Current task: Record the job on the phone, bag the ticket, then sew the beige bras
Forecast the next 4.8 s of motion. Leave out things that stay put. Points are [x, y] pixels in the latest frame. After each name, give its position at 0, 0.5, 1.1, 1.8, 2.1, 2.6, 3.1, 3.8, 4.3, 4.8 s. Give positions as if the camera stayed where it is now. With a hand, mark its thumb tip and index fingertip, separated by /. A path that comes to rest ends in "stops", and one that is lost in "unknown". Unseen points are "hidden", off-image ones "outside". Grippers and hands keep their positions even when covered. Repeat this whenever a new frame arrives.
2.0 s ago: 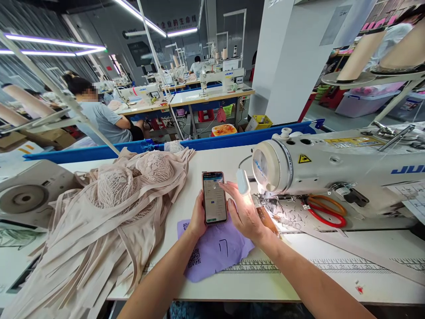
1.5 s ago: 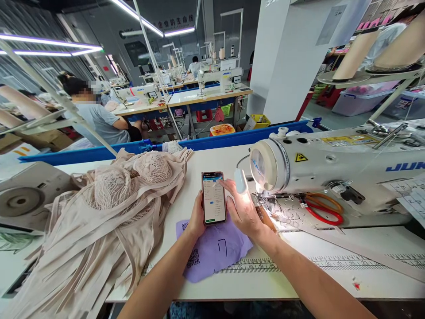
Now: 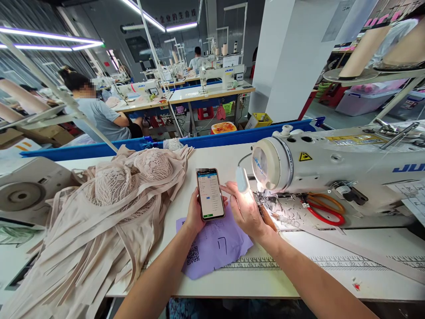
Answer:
right hand: [234, 197]/[222, 183] [234, 197]/[222, 186] [234, 200]/[223, 188] [231, 203]/[221, 196] [232, 203]/[220, 196] [219, 215]/[203, 211] [230, 203]/[218, 200] [231, 201]/[220, 193] [231, 201]/[220, 193] [230, 202]/[220, 189]

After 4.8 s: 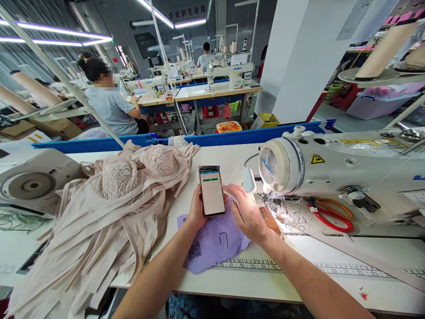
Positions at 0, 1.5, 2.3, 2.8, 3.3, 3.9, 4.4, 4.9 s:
right hand: [234, 202]/[224, 188] [233, 200]/[221, 185] [224, 211]/[211, 207] [232, 207]/[220, 199] [231, 206]/[218, 202] [227, 206]/[215, 198] [231, 203]/[220, 196] [228, 210]/[216, 207]

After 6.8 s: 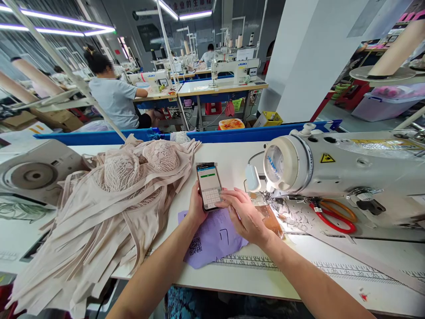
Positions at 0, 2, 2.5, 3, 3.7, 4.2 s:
right hand: [231, 207]/[217, 203] [238, 201]/[224, 197] [236, 201]/[223, 193] [238, 200]/[226, 189] [236, 201]/[224, 194] [226, 209]/[213, 205]

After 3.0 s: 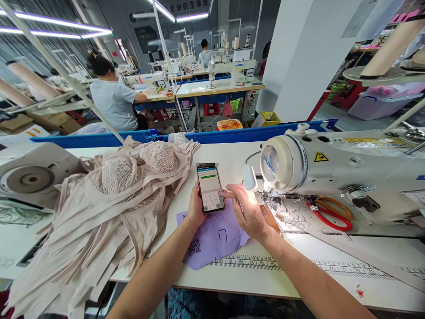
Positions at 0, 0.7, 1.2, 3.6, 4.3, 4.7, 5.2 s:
right hand: [236, 200]/[224, 189] [234, 201]/[221, 195] [224, 209]/[211, 205] [234, 202]/[221, 199] [229, 204]/[216, 195] [232, 201]/[220, 196] [233, 201]/[220, 193]

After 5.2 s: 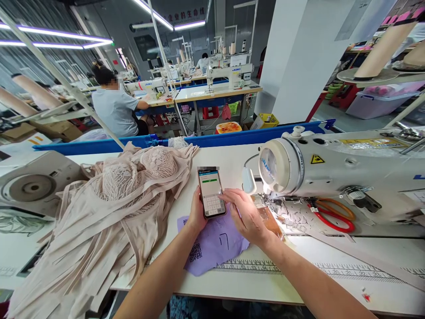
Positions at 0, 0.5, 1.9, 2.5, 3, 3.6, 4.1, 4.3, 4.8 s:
right hand: [233, 204]/[220, 196] [229, 200]/[220, 184] [236, 201]/[224, 188] [235, 200]/[225, 190] [235, 200]/[225, 190] [233, 200]/[223, 191] [231, 203]/[219, 196] [234, 201]/[222, 192] [233, 201]/[223, 188]

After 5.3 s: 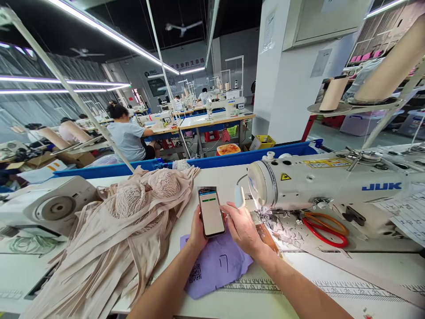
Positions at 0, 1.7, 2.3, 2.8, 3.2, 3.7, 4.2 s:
black smartphone: [211, 213] hidden [203, 209] [205, 212] [213, 220] stops
right hand: [231, 217]/[221, 209] [227, 225]/[217, 213] [260, 279]/[244, 271] [268, 276]/[253, 269] [272, 269]/[260, 259] [307, 241]/[294, 232] [301, 210]/[309, 212]

